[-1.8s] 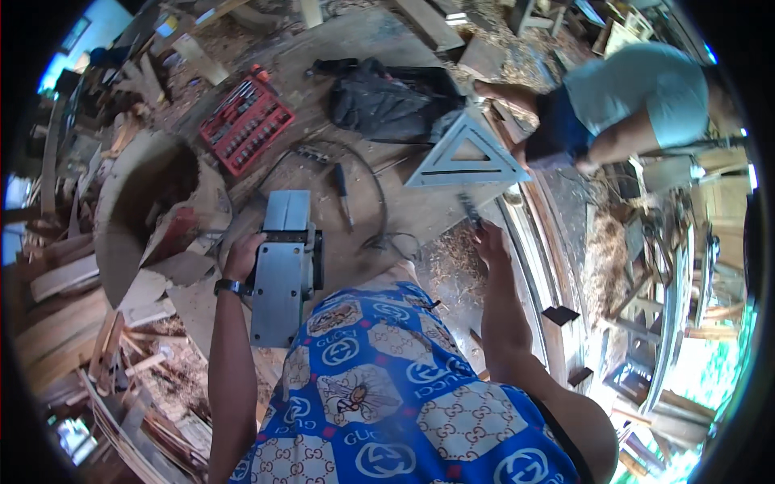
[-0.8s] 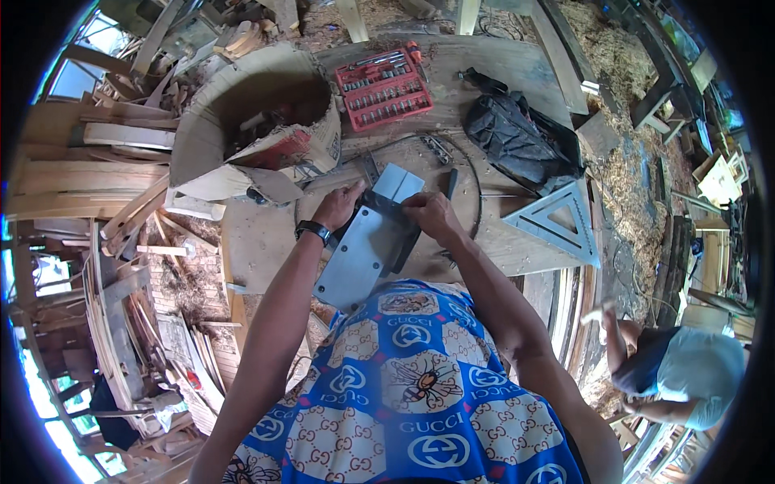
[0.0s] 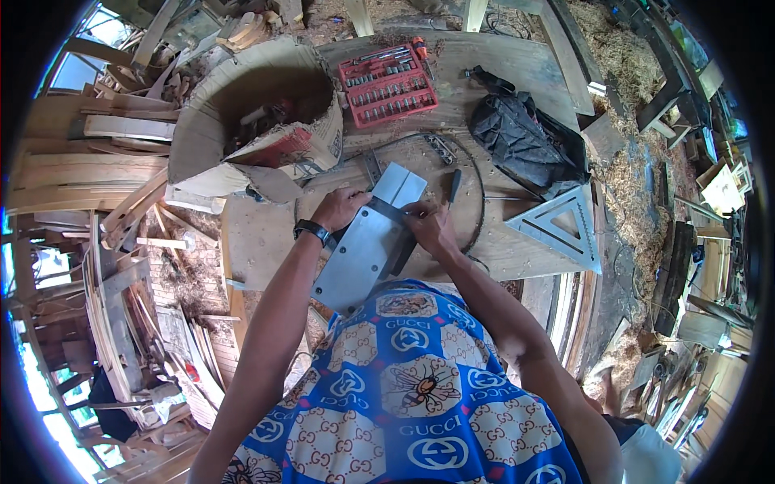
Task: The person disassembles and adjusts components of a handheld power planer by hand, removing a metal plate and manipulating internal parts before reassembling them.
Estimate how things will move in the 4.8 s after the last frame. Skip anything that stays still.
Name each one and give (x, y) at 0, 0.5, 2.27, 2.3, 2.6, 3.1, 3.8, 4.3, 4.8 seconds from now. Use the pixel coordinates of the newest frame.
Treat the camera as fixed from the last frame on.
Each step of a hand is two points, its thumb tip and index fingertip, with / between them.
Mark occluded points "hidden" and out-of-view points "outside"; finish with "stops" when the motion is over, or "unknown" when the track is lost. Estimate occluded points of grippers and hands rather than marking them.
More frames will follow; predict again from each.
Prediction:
handheld power planer: (369, 238) (369, 240) (377, 244) (379, 244) (374, 242) (374, 240) (348, 245) (361, 244) (365, 241)
dark metal plate with holes: (386, 209) (385, 210) (390, 221) (392, 222) (387, 219) (387, 219) (352, 222) (367, 220) (370, 212)
left hand: (369, 195)/(363, 200) (366, 198)/(363, 201) (381, 218)/(375, 207) (381, 218)/(376, 208) (377, 216)/(374, 208) (375, 215)/(376, 206) (336, 215)/(341, 209) (353, 216)/(355, 211) (356, 210)/(355, 208)
right hand: (407, 218)/(407, 210) (406, 219)/(410, 212) (432, 167)/(430, 170) (435, 162)/(432, 164) (489, 119)/(489, 115) (469, 157)/(466, 155) (421, 197)/(416, 194) (405, 189)/(401, 187) (411, 187)/(409, 182)

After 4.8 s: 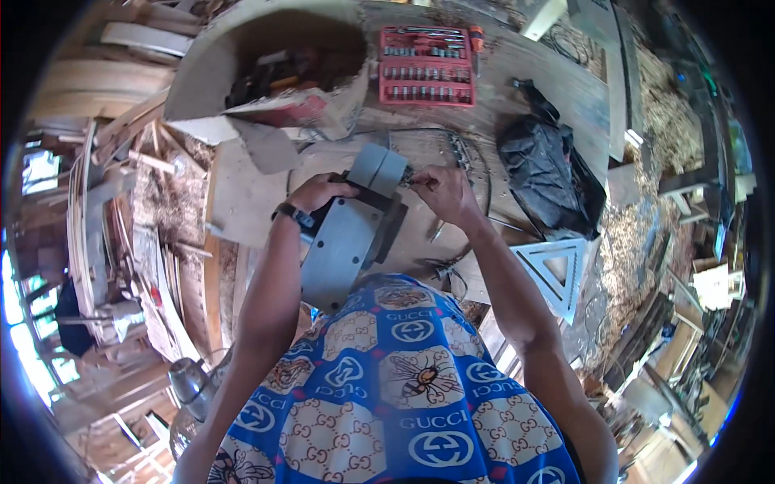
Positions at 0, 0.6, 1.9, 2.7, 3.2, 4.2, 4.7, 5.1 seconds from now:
right hand: (418, 187)/(416, 180) (398, 207)/(399, 204) (385, 217)/(397, 212) (381, 210)/(391, 203) (379, 207)/(386, 202) (374, 204)/(389, 206) (368, 209)/(381, 206) (380, 211)/(384, 203)

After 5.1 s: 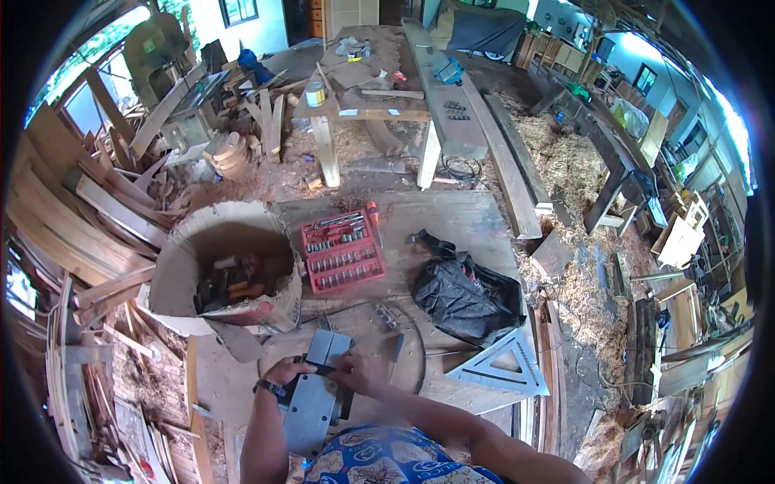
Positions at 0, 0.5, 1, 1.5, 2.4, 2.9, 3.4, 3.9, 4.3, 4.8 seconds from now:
right hand: (335, 378)/(337, 371) (340, 381)/(338, 371) (343, 386)/(342, 369) (349, 384)/(347, 368) (346, 383)/(346, 371) (343, 383)/(343, 367) stops

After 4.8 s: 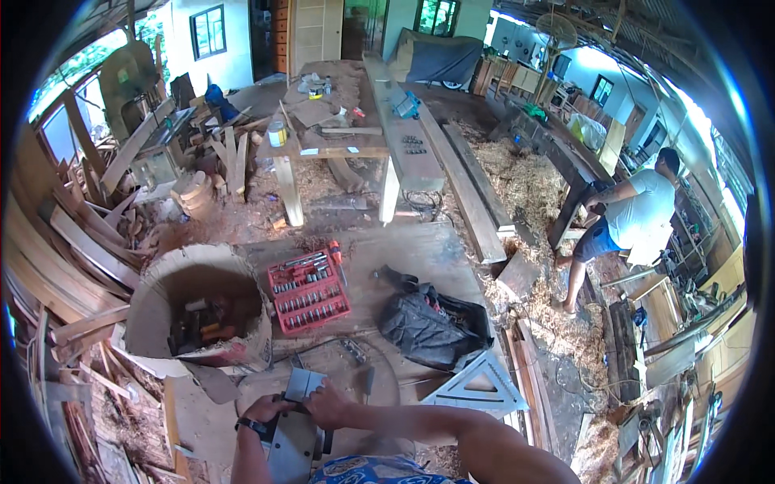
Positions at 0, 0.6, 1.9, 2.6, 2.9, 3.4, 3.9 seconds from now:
left hand: (290, 406)/(291, 406) (293, 406)/(293, 406) (291, 405)/(295, 405) (285, 407)/(287, 404) (285, 407)/(287, 403) (290, 413)/(289, 407) (273, 409)/(278, 406)
right hand: (317, 415)/(314, 405) (319, 418)/(314, 406) (321, 415)/(320, 408) (315, 419)/(311, 412) (317, 421)/(316, 415) (313, 413)/(318, 409) (349, 373)/(343, 369)

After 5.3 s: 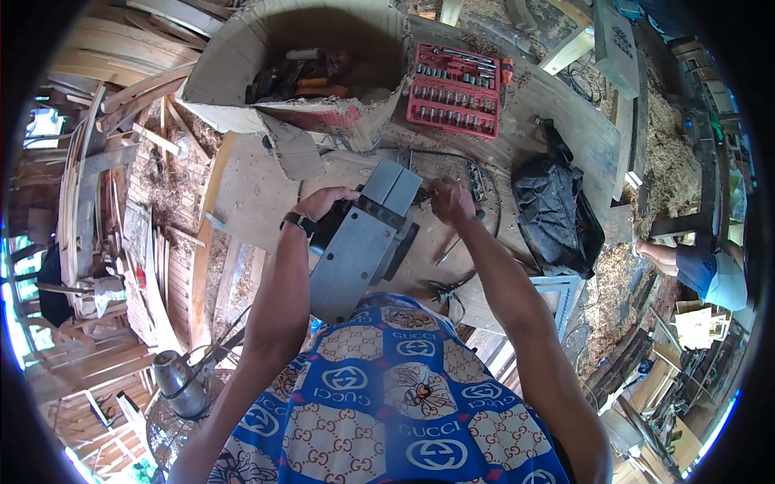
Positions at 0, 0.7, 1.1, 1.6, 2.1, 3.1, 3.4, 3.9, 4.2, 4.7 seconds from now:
handheld power planer: (362, 242) (358, 251) (352, 249) (352, 207) (339, 227) (352, 235) (364, 244) stops
dark metal plate with holes: (380, 213) (367, 200) hidden hidden hidden (368, 209) (382, 215) stops
left hand: (352, 194)/(361, 200) (350, 193)/(359, 201) (340, 196)/(347, 198) (335, 185)/(340, 186) (341, 194)/(340, 189) (358, 197)/(354, 188) (362, 208)/(357, 198) (357, 200)/(350, 197) (359, 211)/(353, 205) (362, 205)/(355, 201)
right hand: (436, 194)/(434, 187) (370, 203)/(368, 195) (365, 208)/(358, 196) (349, 198)/(358, 192) (358, 209)/(361, 196) (395, 209)/(395, 198) (450, 196)/(451, 185) (426, 207)/(427, 203) (428, 207)/(424, 198) (433, 212)/(431, 205)

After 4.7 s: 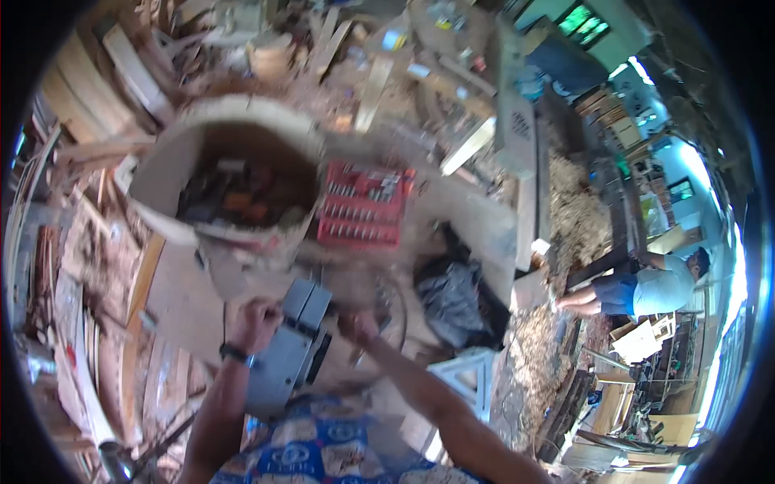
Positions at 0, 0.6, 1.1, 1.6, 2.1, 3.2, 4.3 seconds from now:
handheld power planer: (287, 350) (284, 356) (279, 353) (274, 344) (273, 346) (274, 347) (271, 329)
dark metal plate with holes: (299, 327) (293, 325) (288, 323) (284, 321) (280, 319) (281, 319) (267, 309)
left hand: (279, 318)/(274, 315) (279, 319)/(278, 313) (266, 319)/(263, 314) (264, 311)/(261, 305) (264, 315)/(264, 307) (268, 315)/(266, 308) (257, 309)/(258, 301)
right hand: (343, 320)/(340, 313) (309, 324)/(304, 319) (296, 334)/(302, 332) (285, 330)/(286, 322) (297, 326)/(298, 326) (291, 327)/(297, 319) (279, 322)/(285, 322)

